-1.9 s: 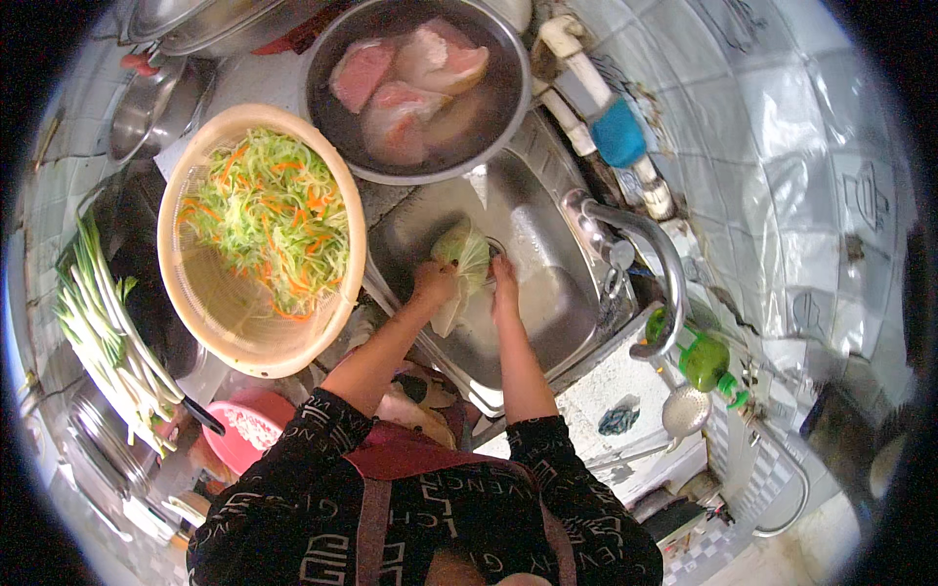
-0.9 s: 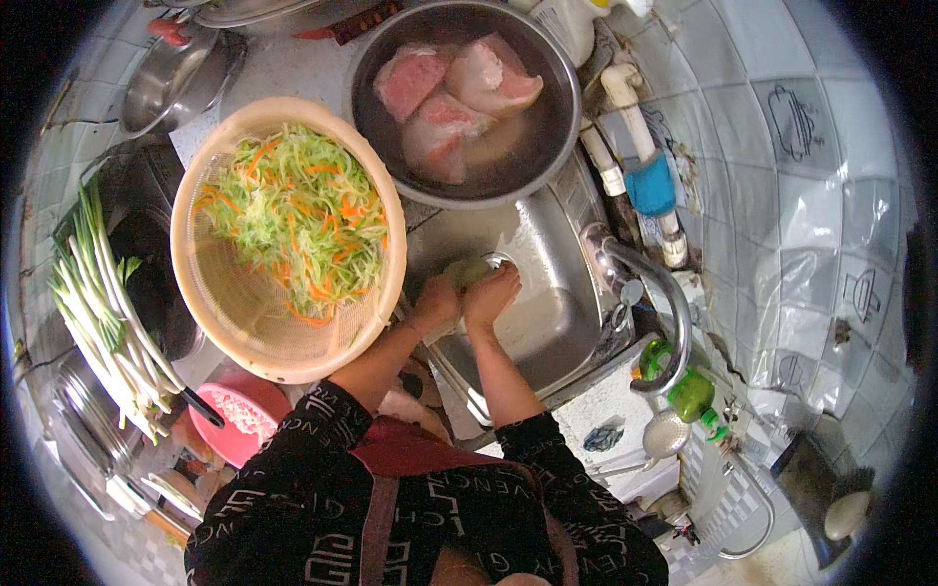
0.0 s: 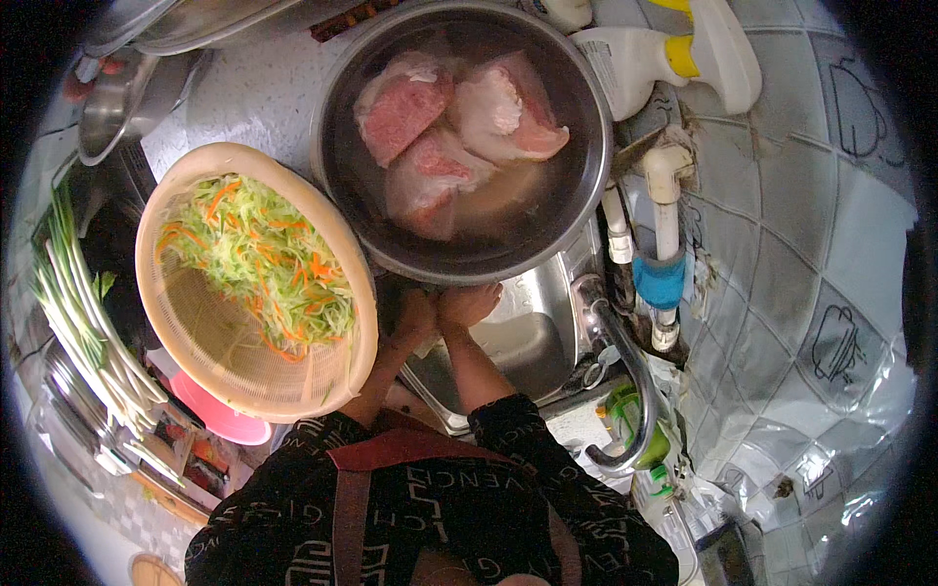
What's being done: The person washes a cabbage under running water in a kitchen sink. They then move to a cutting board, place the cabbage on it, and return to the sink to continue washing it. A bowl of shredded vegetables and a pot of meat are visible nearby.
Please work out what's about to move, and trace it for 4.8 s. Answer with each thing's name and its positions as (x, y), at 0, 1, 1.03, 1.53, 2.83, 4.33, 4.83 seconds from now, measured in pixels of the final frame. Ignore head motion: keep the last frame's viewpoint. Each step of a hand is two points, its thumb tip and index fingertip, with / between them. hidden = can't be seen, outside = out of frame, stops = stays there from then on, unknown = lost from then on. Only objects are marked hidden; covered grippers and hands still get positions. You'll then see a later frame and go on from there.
cloth bundle of shredded vegetables: hidden (452, 260) (454, 257) (466, 287) (449, 280) (460, 273) (458, 301)
left hand: (437, 294)/(428, 305) (449, 279)/(443, 279) (452, 279)/(446, 279) (450, 304)/(446, 304) (444, 300)/(438, 306) (450, 279)/(453, 294) (445, 310)/(434, 306)
right hand: (466, 266)/(484, 266) (496, 233)/(503, 234) (499, 233)/(505, 232) (489, 316)/(484, 296) (467, 280)/(482, 273) (488, 293)/(478, 277) (459, 304)/(484, 306)

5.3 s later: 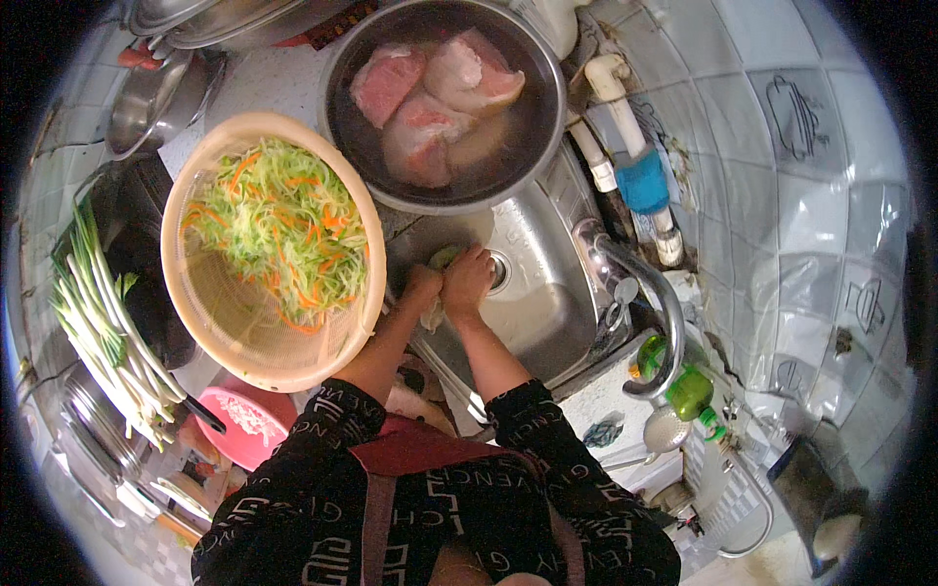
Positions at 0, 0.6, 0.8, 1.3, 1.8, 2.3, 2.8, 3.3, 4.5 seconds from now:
cloth bundle of shredded vegetables: (447, 259) hidden hidden hidden (451, 260) (486, 278) (476, 273) (460, 261) hidden
left hand: (441, 273)/(436, 275) (443, 280)/(439, 288) (439, 271)/(436, 276) (435, 260)/(431, 261) (439, 256)/(437, 258) (474, 291)/(477, 295) (467, 302)/(453, 302) (457, 274)/(449, 261) (445, 270)/(437, 253)
right hand: (465, 254)/(475, 252) (457, 259)/(475, 242) (448, 257)/(466, 233) (436, 241)/(456, 220) (472, 228)/(484, 220) (481, 283)/(511, 276) (472, 273)/(494, 278) (478, 247)/(496, 251) (466, 243)/(490, 234)

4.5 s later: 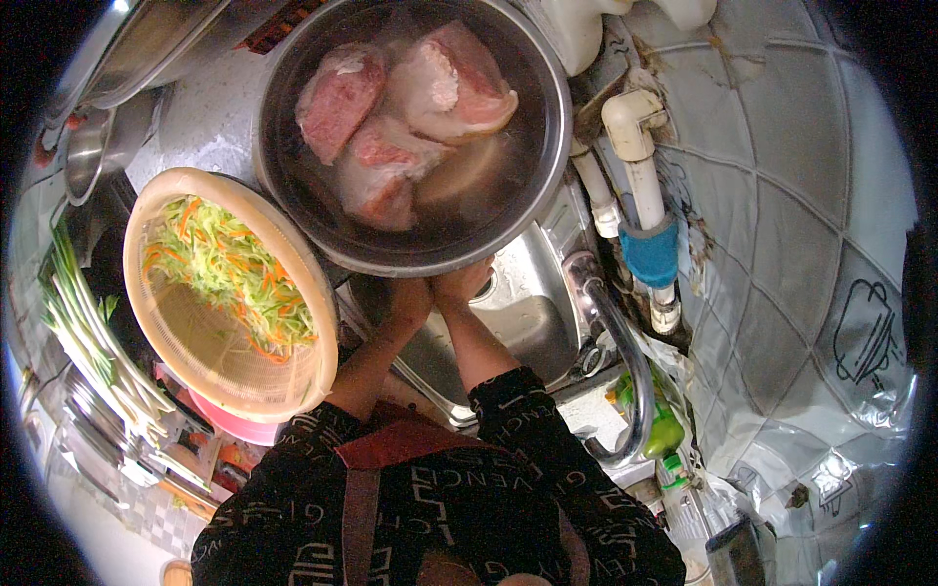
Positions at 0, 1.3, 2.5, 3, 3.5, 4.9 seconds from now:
cloth bundle of shredded vegetables: hidden (460, 280) (432, 263) (430, 259) (427, 256) (465, 269)
left hand: (427, 271)/(420, 252) (441, 281)/(439, 291) (429, 279)/(423, 273) (425, 274)/(421, 276) (425, 268)/(417, 264) (441, 285)/(426, 276)
right hand: (451, 245)/(478, 236) (455, 304)/(489, 281) (455, 254)/(471, 249) (439, 247)/(469, 233) (448, 245)/(468, 233) (446, 291)/(481, 285)

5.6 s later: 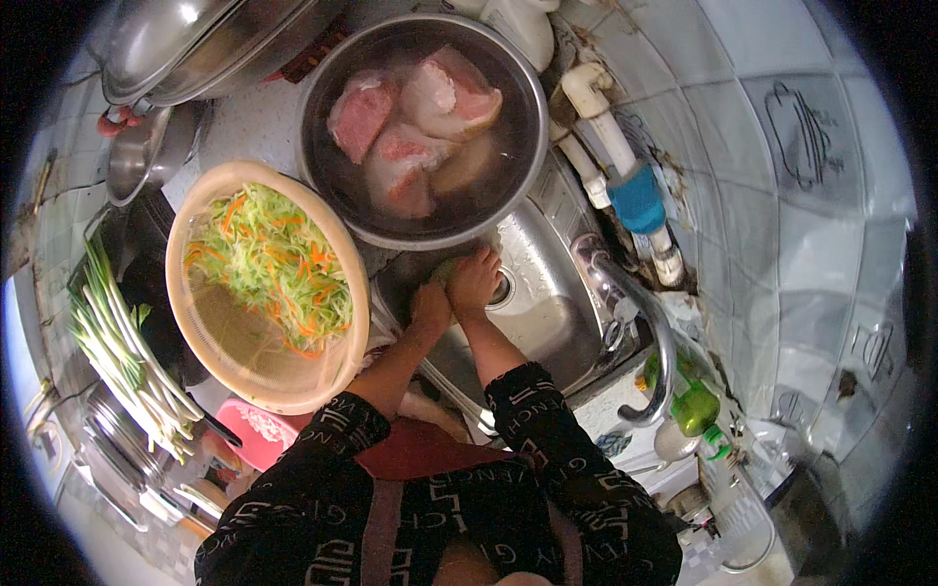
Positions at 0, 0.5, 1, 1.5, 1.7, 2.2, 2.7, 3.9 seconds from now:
cloth bundle of shredded vegetables: (447, 271) (456, 274) (467, 278) (479, 282) (501, 331) (488, 550) outside (257, 574)
left hand: (446, 292)/(440, 286) (449, 291)/(440, 281) (445, 287)/(438, 278) (485, 316)/(479, 290) (495, 338)/(490, 318) (483, 550)/(484, 546) outside/(385, 585) outside
right hand: (464, 259)/(482, 253) (448, 261)/(475, 239) (449, 257)/(475, 240) (528, 382)/(539, 377) (505, 446)/(514, 442) (430, 507)/(430, 502) (362, 547)/(382, 540) (247, 559)/(257, 563)

